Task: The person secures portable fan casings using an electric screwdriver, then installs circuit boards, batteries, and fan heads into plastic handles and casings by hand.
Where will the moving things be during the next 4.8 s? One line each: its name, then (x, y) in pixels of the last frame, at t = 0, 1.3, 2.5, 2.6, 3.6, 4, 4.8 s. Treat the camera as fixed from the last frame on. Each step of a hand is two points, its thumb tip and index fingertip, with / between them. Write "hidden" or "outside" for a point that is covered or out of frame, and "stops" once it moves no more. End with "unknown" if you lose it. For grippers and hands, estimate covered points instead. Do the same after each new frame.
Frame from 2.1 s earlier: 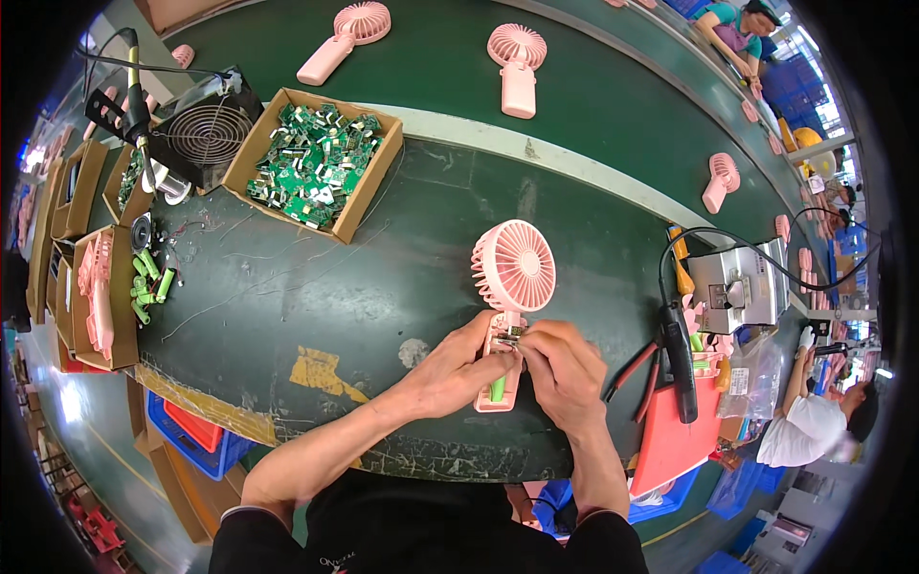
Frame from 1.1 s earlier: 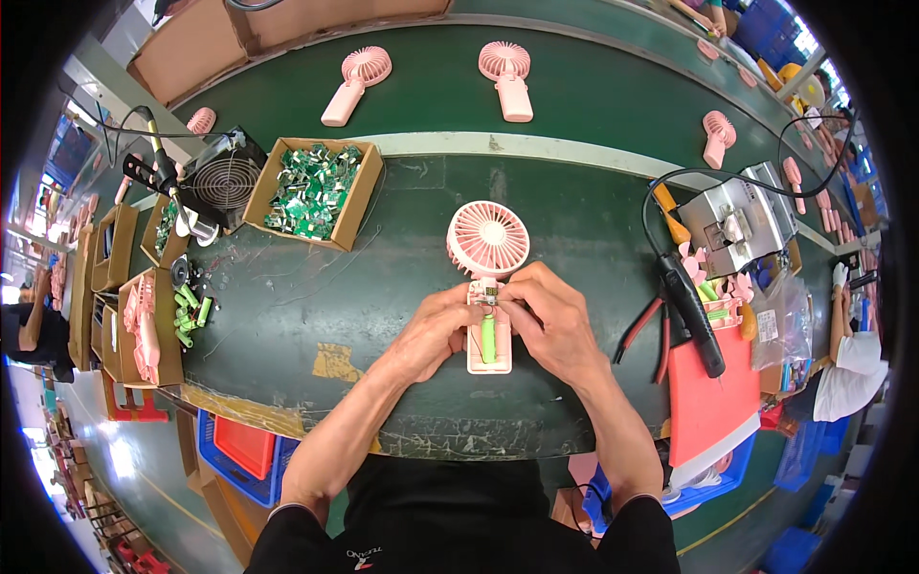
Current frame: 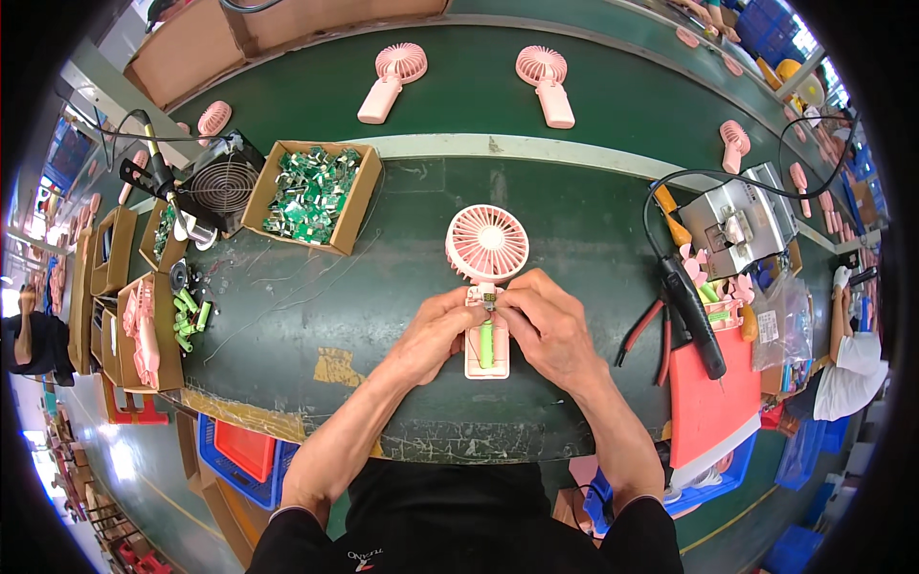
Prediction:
pink fan head: (487, 244) (485, 248) (485, 249) (484, 248) (421, 240) (419, 249) (418, 255)
pink handle casing with green battery: (487, 340) (478, 345) (477, 346) (474, 346) (490, 320) (498, 315) (498, 314)
left hand: (483, 310)/(501, 303) (477, 320)/(494, 299) (485, 300)/(500, 309) (484, 300)/(500, 308) (466, 303)/(483, 277) stops
right hand: (504, 309)/(505, 301) (499, 315)/(496, 307) (499, 313)/(500, 309) (499, 312)/(500, 309) (510, 319)/(516, 309) (520, 305)/(526, 305) (520, 302)/(523, 300)

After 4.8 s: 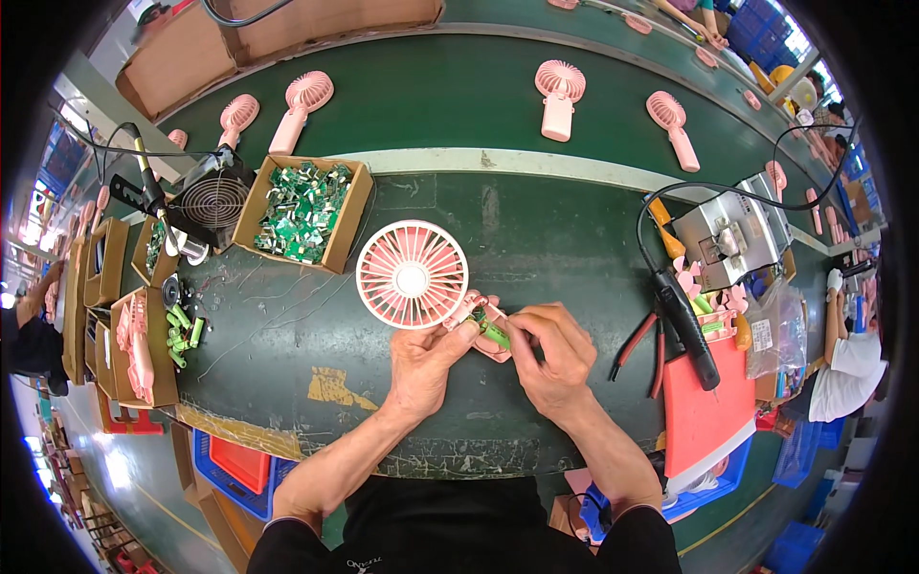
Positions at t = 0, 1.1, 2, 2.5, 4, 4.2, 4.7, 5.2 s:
pink fan head: (412, 274) (393, 270) (457, 266) (497, 274) (495, 261) (498, 268) stops
pink handle casing with green battery: (492, 333) (527, 337) (495, 356) (482, 377) (539, 371) (544, 351) stops
red-handled cutting pliers: (643, 342) (643, 342) (643, 342) (643, 342) (643, 342) (643, 342) (649, 336) (540, 364)
small green circuit board: (478, 316) hidden (486, 318) hidden (483, 326) (486, 328) (495, 320) (497, 327)
left hand: (470, 326)/(478, 296) (447, 319)/(452, 295) (467, 312)/(491, 308) (469, 307)/(500, 328) (478, 334)/(483, 322) (476, 333)/(477, 326) (488, 331)/(489, 318) (488, 337)/(493, 325)
right hand: (515, 320)/(518, 319) (486, 324)/(493, 320) (512, 327)/(512, 311) (500, 347)/(494, 336) (531, 321)/(540, 303) (636, 330)/(661, 312) (653, 352)/(657, 332) (549, 383)/(550, 369)

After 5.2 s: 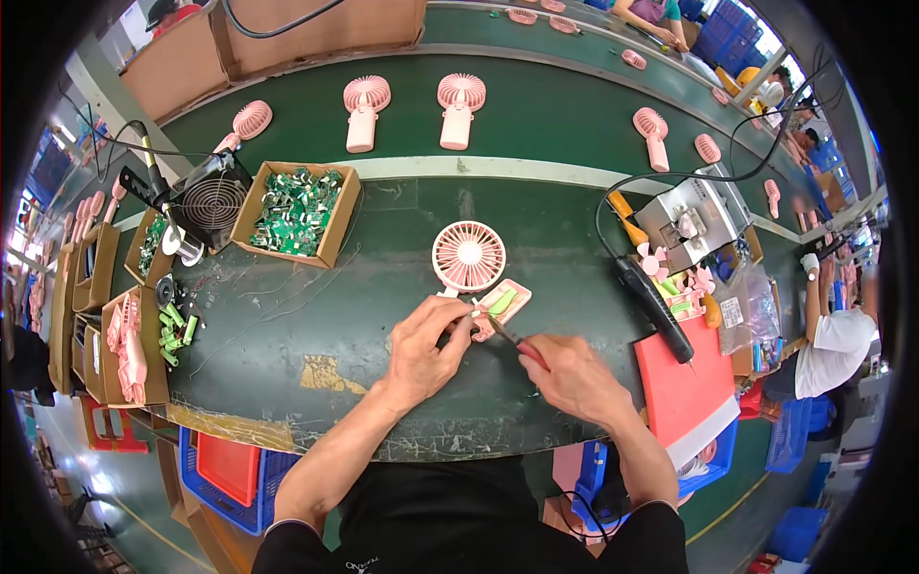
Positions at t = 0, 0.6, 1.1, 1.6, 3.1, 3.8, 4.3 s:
pink handle casing with green battery: (686, 306) (686, 306) (686, 306) (686, 306) (673, 285) (493, 342) (491, 339)
red-handled cutting pliers: (517, 343) (509, 343) (519, 354) (504, 351) (593, 339) stops
right hand: (527, 361)/(527, 349) (516, 361)/(523, 352) (511, 373)/(518, 361) (498, 359)/(505, 357) (697, 274)/(685, 281) (493, 317)/(492, 316) (492, 321)/(496, 318)

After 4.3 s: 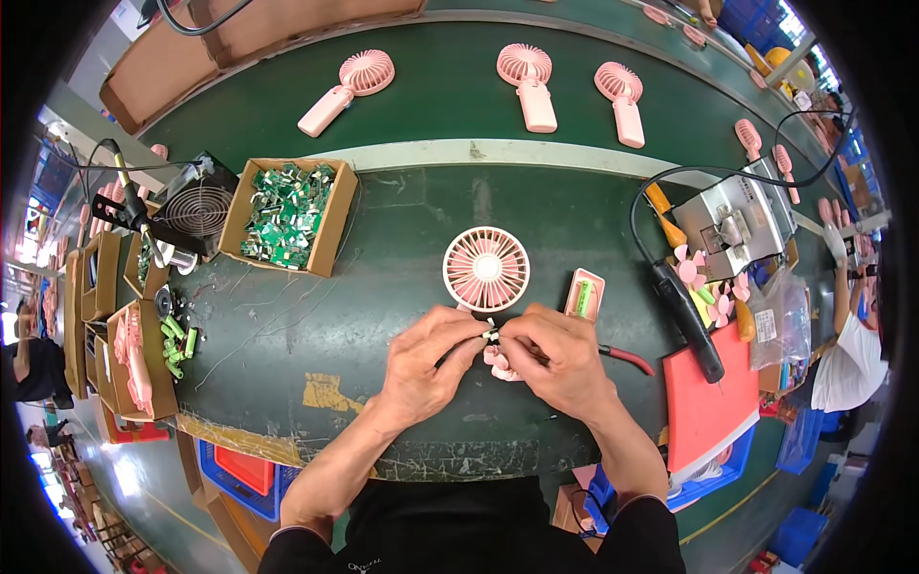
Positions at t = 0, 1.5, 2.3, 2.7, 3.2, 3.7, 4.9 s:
pink fan head: (485, 268) (485, 268) (485, 268) (485, 268) (485, 268) (508, 294) (439, 281)
pink handle casing with green battery: (505, 363) (506, 361) (502, 364) (514, 360) (433, 386) (426, 369) (447, 379)
small green circuit board: (491, 333) (492, 332) (490, 338) (503, 321) (463, 342) (452, 366) (454, 339)
left hand: (477, 340)/(483, 323) (481, 347)/(485, 331) (479, 349)/(482, 338) (472, 371)/(453, 334) (430, 356)/(455, 367) (426, 334)/(451, 341) (439, 330)/(459, 327)
right hand: (508, 341)/(513, 339) (506, 338)/(507, 333) (505, 351)/(508, 346) (513, 325)/(516, 316) (497, 268)/(532, 201) (507, 298)/(531, 231) (468, 368)/(471, 339)

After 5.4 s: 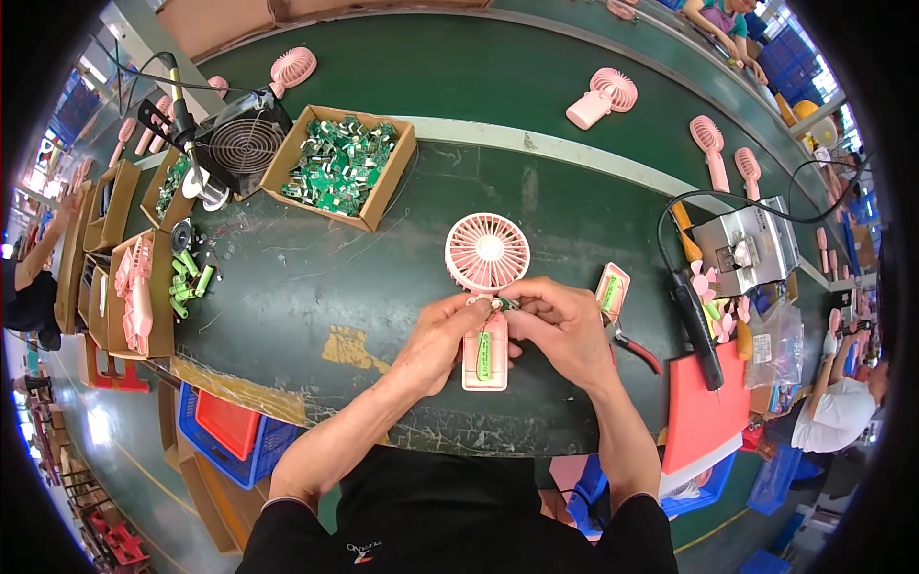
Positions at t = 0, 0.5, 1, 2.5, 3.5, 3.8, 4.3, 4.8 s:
pink fan head: (487, 253) (488, 255) (491, 256) (481, 252) (490, 255) (484, 252) (482, 252) (468, 231)
pink handle casing with green battery: (485, 352) (485, 352) (495, 354) (485, 351) (485, 355) (487, 353) (482, 349) (484, 333)
small green circuit board: (504, 304) (501, 309) (506, 311) (488, 318) (496, 314) (490, 310) (487, 310) hidden
left hand: (485, 298)/(507, 311) (485, 299)/(507, 308) (502, 322)/(514, 313) (493, 335)/(501, 312) (487, 302)/(505, 318) (483, 304)/(502, 315) (480, 302)/(499, 312) (483, 294)/(495, 298)
right hand: (511, 319)/(503, 295) (514, 318)/(514, 303) (521, 315)/(520, 304) (501, 322)/(502, 312) (507, 324)/(506, 314) (504, 317)/(506, 309) (500, 318)/(502, 315) (521, 298)/(516, 296)

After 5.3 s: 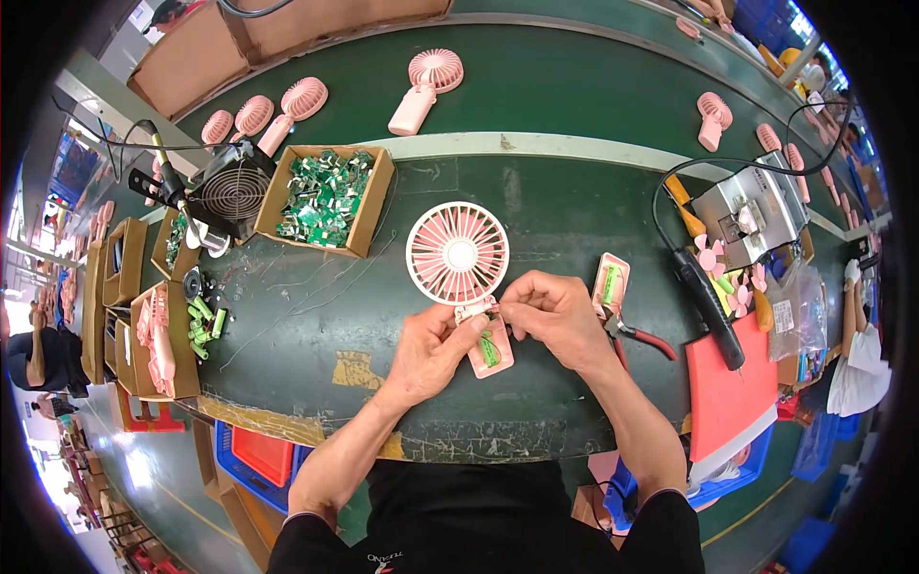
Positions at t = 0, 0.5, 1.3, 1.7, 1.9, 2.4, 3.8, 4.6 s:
pink fan head: (457, 254) (447, 256) (425, 253) (405, 245) (397, 243) (433, 235) (501, 270) (444, 247)
pink handle casing with green battery: (487, 344) (486, 339) (478, 331) (470, 325) (463, 324) (471, 338) (479, 383) (488, 340)
left hand: (482, 319)/(492, 310) (479, 320)/(488, 304) (470, 311)/(474, 294) (453, 301)/(464, 286) (447, 299)/(462, 285) (456, 294)/(475, 288) (496, 345)/(511, 344) (468, 310)/(490, 302)
right hand: (505, 309)/(504, 310) (506, 312)/(505, 308) (497, 319)/(492, 296) (486, 320)/(476, 288) (479, 330)/(469, 290) (491, 330)/(484, 304) (522, 385)/(505, 374) (495, 330)/(501, 304)

